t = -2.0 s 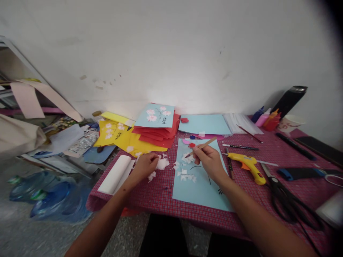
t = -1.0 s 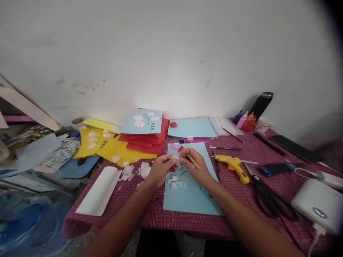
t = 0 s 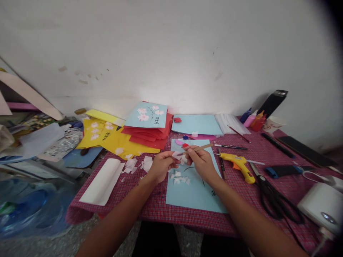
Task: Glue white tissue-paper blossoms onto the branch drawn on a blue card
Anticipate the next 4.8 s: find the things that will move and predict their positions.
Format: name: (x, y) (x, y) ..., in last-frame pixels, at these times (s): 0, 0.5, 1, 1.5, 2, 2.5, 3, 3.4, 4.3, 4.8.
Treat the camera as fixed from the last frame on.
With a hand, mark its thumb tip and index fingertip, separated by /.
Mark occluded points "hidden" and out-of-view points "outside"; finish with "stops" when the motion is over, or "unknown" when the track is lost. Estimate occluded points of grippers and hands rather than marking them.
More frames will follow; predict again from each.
wooden-handled brush pen: (195, 149) (196, 149) (195, 149) (196, 149) (194, 148) (195, 150) (196, 151) (197, 151) (205, 148) (200, 148)
left hand: (178, 159)/(180, 155) (179, 159)/(180, 156) (180, 157)/(179, 156) (181, 158)/(180, 157) (182, 160)/(183, 159) (182, 161)/(184, 159) (179, 159)/(181, 156) (180, 159)/(181, 157) (149, 160)/(152, 158) (149, 157)/(153, 157)
right hand: (189, 149)/(185, 150) (190, 148)/(186, 149) (190, 148)/(186, 150) (186, 150)/(186, 157) (186, 153)/(187, 155) (185, 153)/(187, 158) (184, 153)/(185, 159) (187, 151)/(183, 154) (196, 146)/(194, 146) (190, 150)/(189, 148)

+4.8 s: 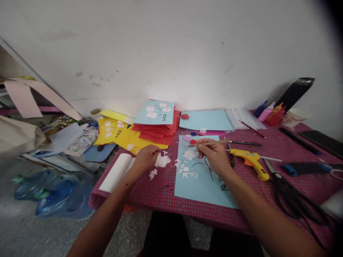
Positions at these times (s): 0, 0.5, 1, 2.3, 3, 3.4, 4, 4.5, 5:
wooden-handled brush pen: (208, 143) (205, 145) (204, 146) (202, 148) hidden hidden hidden (191, 162) (195, 156)
left hand: (158, 153)/(161, 153) (163, 165)/(163, 164) (162, 164)/(161, 166) (160, 161)/(159, 165) (157, 162)/(155, 167) (157, 162)/(155, 168) (158, 161)/(159, 164) (158, 160)/(157, 165) (162, 153)/(159, 155)
right hand: (198, 145)/(197, 144) (195, 147)/(195, 146) (195, 148)/(195, 147) (192, 150)/(192, 150) (174, 173)/(168, 170) (181, 161)/(176, 158) (180, 169)/(173, 168) (183, 162)/(178, 160) (188, 155)/(184, 153)

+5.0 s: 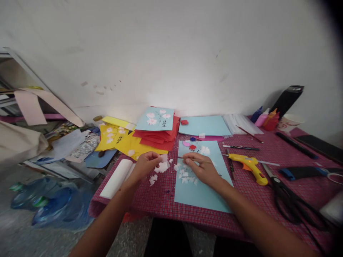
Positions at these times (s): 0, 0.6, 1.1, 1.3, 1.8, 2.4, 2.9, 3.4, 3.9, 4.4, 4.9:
wooden-handled brush pen: (194, 161) (197, 156) (197, 157) (197, 157) (198, 154) (196, 155) (196, 155) (198, 155) (200, 153) stops
small white tissue-paper piece: (163, 158) (180, 158) (180, 158) (180, 158) (179, 161) (181, 163) (182, 164) (184, 162) (186, 161) hidden hidden
left hand: (162, 159)/(160, 161) (179, 159)/(178, 158) (179, 159)/(178, 159) (178, 161)/(178, 158) (180, 162)/(179, 159) (182, 163)/(182, 162) (182, 163)/(183, 163) (183, 164)/(183, 163) (185, 163)/(185, 163) (178, 178)/(184, 171) (163, 171)/(164, 169)
right hand: (188, 160)/(184, 158) (189, 158)/(187, 157) (188, 158)/(186, 157) (188, 158)/(187, 157) (191, 155)/(188, 155) (189, 159)/(187, 158) (189, 159)/(187, 159) (188, 157)/(187, 159) (190, 155)/(191, 161) (196, 150)/(196, 155) (194, 151)/(195, 157)

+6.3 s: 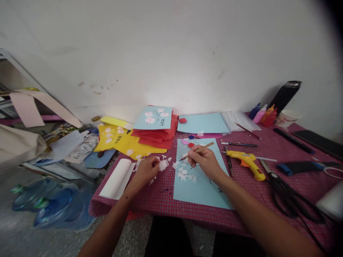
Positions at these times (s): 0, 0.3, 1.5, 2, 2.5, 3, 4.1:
wooden-handled brush pen: (197, 151) (202, 149) (203, 155) (196, 160) (201, 154) (200, 155) (201, 150)
small white tissue-paper piece: (162, 164) (171, 159) (181, 152) (175, 149) (183, 153) stops
white tissue-paper square: hidden hidden (187, 156) (187, 181) stops
left hand: (158, 164)/(159, 167) (170, 159)/(169, 159) (180, 150)/(180, 151) (175, 146)/(174, 147) (182, 150)/(180, 151) (182, 151)/(181, 151) (184, 154)/(185, 151)
right hand: (189, 151)/(191, 155) (193, 148)/(189, 148) (191, 152)/(193, 150) (187, 160)/(186, 157) (191, 149)/(186, 153) (189, 150)/(186, 153) (192, 147)/(190, 152)

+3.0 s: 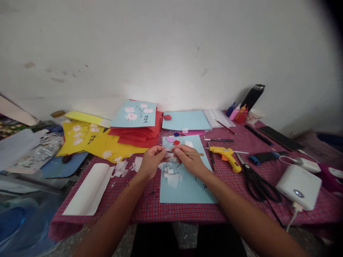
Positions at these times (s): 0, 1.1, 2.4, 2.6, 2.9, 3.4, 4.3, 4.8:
wooden-handled brush pen: (186, 153) (187, 149) (186, 145) (185, 145) (185, 145) (185, 146) stops
left hand: (168, 151)/(167, 150) (171, 154)/(171, 150) (175, 161)/(175, 154) (173, 159)/(175, 154) (172, 159)/(176, 153) (170, 162)/(173, 160) (166, 178)/(171, 174) (143, 169)/(146, 168)
right hand: (176, 149)/(172, 153) (178, 146)/(176, 151) (176, 149)/(177, 152) (176, 150)/(176, 151) (175, 150)/(177, 155) stops

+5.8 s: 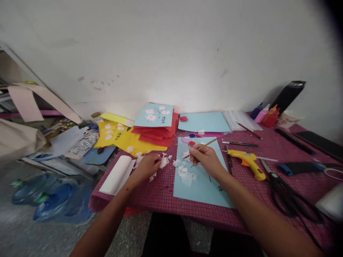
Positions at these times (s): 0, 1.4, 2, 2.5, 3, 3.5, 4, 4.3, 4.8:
left hand: (160, 162)/(158, 167) (184, 157)/(184, 156) (181, 161)/(185, 155) (183, 156)/(183, 156) (183, 156)/(181, 155) (185, 158)/(185, 159) stops
right hand: (191, 148)/(191, 154) (189, 150)/(187, 153) (189, 150)/(187, 153) (189, 148)/(189, 150) (188, 150)/(187, 153) (187, 152)/(188, 157) (186, 152)/(188, 157) (186, 153)/(185, 154) (185, 153)/(186, 159)

